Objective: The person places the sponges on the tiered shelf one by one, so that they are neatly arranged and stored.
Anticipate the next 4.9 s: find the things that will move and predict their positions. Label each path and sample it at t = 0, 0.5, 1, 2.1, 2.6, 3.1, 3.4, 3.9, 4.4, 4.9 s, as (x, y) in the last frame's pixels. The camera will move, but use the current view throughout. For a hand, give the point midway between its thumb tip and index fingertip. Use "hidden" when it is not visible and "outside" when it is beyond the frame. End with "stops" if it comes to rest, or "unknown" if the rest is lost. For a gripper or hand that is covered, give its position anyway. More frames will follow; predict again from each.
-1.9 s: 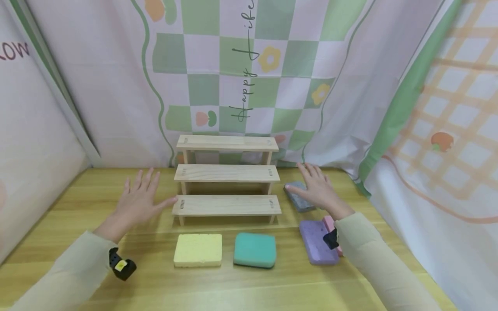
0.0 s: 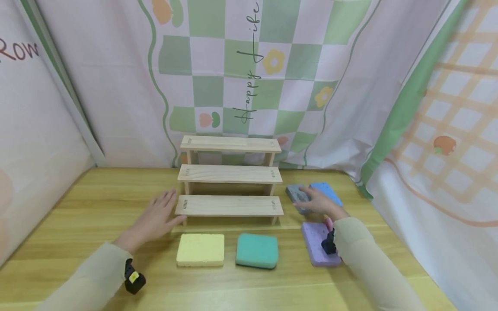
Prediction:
gray sponge: (300, 197) (300, 196) (299, 197) (304, 188) (308, 170) (304, 150) (297, 142) (282, 135) (261, 127) (242, 125)
right hand: (307, 195) (308, 201) (309, 205) (317, 194) (322, 175) (320, 156) (314, 147) (297, 138) (278, 132) (259, 131)

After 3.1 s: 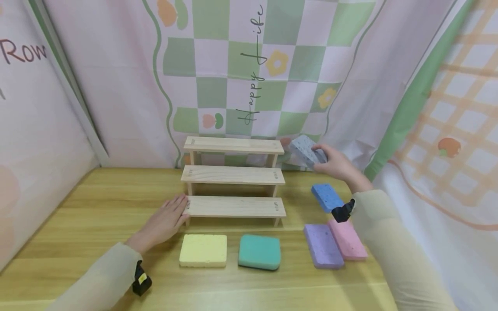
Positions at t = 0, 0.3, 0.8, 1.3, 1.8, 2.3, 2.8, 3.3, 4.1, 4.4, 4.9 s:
gray sponge: (307, 151) (300, 143) (285, 137) (264, 128) (245, 126) (227, 131) (217, 140) (214, 142) stops
right hand: (323, 157) (317, 148) (300, 140) (281, 133) (262, 132) (245, 138) (234, 146) stops

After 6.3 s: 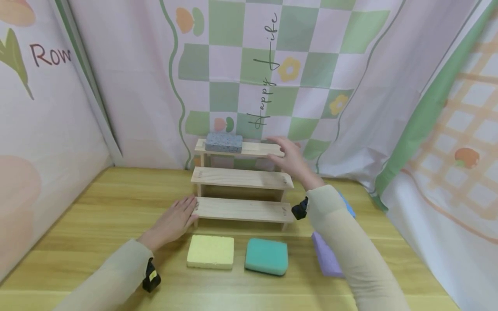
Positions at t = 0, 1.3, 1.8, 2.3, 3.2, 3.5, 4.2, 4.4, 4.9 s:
blue sponge: (347, 206) (347, 206) (347, 206) (347, 206) (337, 206) (337, 206) (338, 205) (339, 205) (339, 194)
right hand: (277, 146) (330, 168) (342, 181) (342, 193) (343, 208) (343, 209) (348, 207) (351, 206) (352, 197)

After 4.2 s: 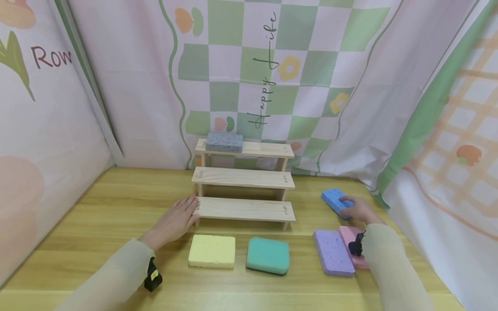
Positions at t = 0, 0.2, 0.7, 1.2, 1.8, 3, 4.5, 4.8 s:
blue sponge: (338, 203) (340, 203) (339, 192) (332, 178) (320, 160) (294, 140) (270, 149) (268, 147)
right hand: (349, 206) (352, 205) (353, 195) (347, 183) (338, 166) (312, 147) (287, 153) (286, 151)

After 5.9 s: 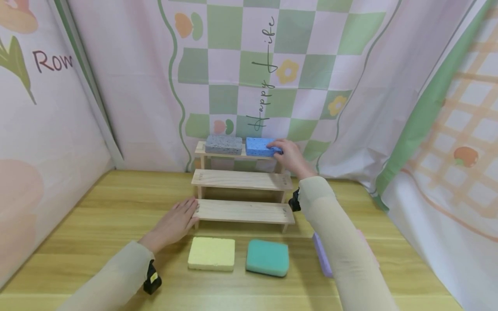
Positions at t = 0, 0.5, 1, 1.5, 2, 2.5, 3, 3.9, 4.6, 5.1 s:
purple sponge: (322, 257) (322, 257) (322, 257) (322, 257) (322, 257) (322, 257) (322, 257) (322, 257) (335, 256) (326, 252)
right hand: (281, 151) (281, 151) (283, 147) (289, 149) (303, 161) (313, 180) (323, 201) (334, 238) (335, 249) (328, 251)

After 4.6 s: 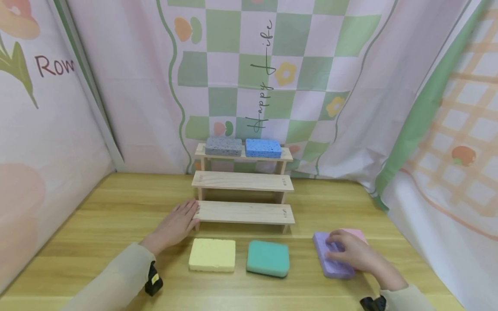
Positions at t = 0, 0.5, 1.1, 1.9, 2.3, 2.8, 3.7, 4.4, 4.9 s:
purple sponge: (333, 254) (325, 251) (324, 248) (324, 236) (326, 227) (328, 214) (304, 197) (282, 189) (264, 185)
right hand: (335, 249) (328, 251) (329, 253) (334, 241) (337, 233) (339, 221) (318, 206) (298, 198) (281, 195)

